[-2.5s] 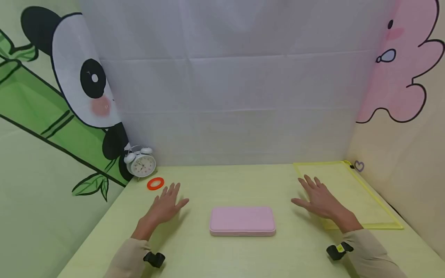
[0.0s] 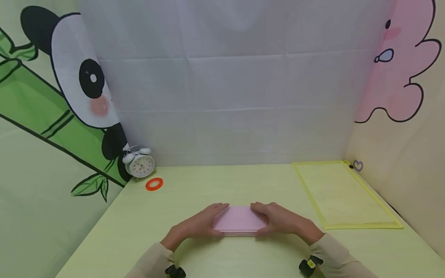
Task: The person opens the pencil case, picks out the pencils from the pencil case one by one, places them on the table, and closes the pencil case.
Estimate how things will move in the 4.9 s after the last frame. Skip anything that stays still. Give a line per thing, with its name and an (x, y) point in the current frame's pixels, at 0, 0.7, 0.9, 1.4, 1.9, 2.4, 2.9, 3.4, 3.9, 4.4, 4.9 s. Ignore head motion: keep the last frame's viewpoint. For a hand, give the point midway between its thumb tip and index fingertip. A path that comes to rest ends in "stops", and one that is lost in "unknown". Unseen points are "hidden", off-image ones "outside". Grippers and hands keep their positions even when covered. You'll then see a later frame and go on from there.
pink pencil case: (241, 221) (241, 221) (241, 220) (241, 220) (241, 219) (242, 219) (243, 217) (242, 212) stops
left hand: (221, 217) (222, 214) (221, 214) (221, 218) (221, 219) (217, 214) (212, 211) (211, 209) (209, 207) (213, 213) (213, 216)
right hand: (246, 219) (245, 220) (245, 220) (244, 219) (245, 218) (247, 212) (254, 203) (265, 189) (263, 191) (260, 198) (259, 201)

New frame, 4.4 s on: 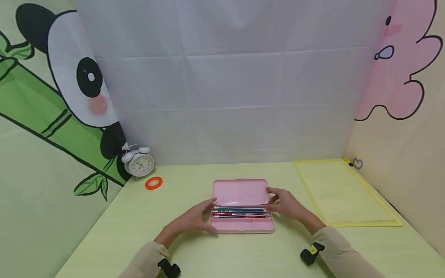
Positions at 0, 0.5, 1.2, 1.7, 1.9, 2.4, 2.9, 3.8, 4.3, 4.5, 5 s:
teal striped pencil: hidden hidden hidden hidden hidden hidden hidden (239, 206) (254, 202) (264, 203) (286, 204)
right hand: (259, 197) (258, 200) (258, 202) (257, 200) (255, 200) (243, 205) (239, 209) (238, 207) (254, 205) (263, 204) (283, 205)

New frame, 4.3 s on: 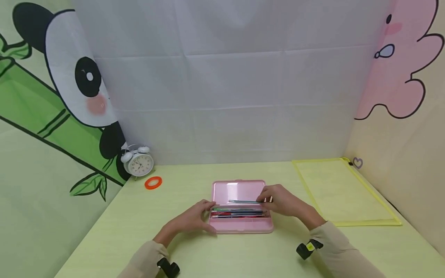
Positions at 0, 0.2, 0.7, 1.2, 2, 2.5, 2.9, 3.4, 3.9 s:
pink pencil case: (241, 208) (240, 207) (240, 207) (240, 208) (232, 207) stops
teal striped pencil: (254, 202) (263, 203) (286, 204) (296, 208) (289, 210) (284, 207) (283, 200) stops
left hand: (211, 215) (211, 215) (211, 216) (210, 215) (203, 215) stops
right hand: (253, 205) (262, 204) (283, 205) (295, 208) (286, 209) (286, 204) (282, 200) (278, 196) (278, 193)

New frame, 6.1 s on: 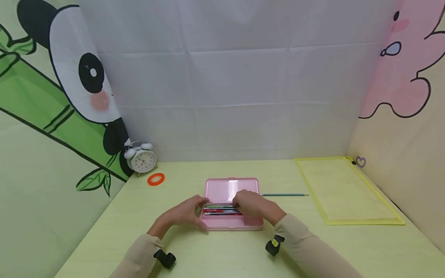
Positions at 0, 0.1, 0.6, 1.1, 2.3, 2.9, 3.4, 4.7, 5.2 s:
dark blue pencil: hidden hidden (231, 203) (247, 198) (286, 197) (287, 195) stops
right hand: (230, 209) (230, 209) (233, 206) (249, 201) (289, 198) (279, 197) (279, 197) (281, 195) (282, 194)

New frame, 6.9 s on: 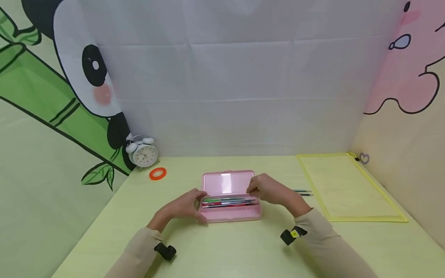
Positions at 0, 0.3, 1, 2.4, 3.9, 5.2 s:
dark striped pencil: hidden hidden hidden (233, 199) (290, 191) (283, 197)
right hand: (243, 195) (236, 198) (223, 202) (231, 198) (279, 192) (277, 196)

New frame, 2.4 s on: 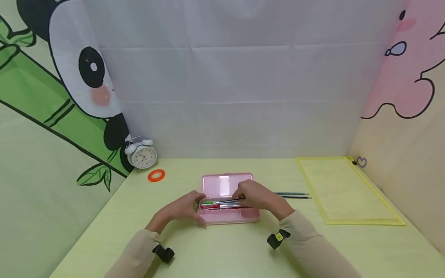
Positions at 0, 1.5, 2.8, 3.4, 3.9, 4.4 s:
dark striped pencil: (232, 201) (289, 193) (281, 200) stops
right hand: (230, 200) (278, 194) (276, 199) (275, 197) stops

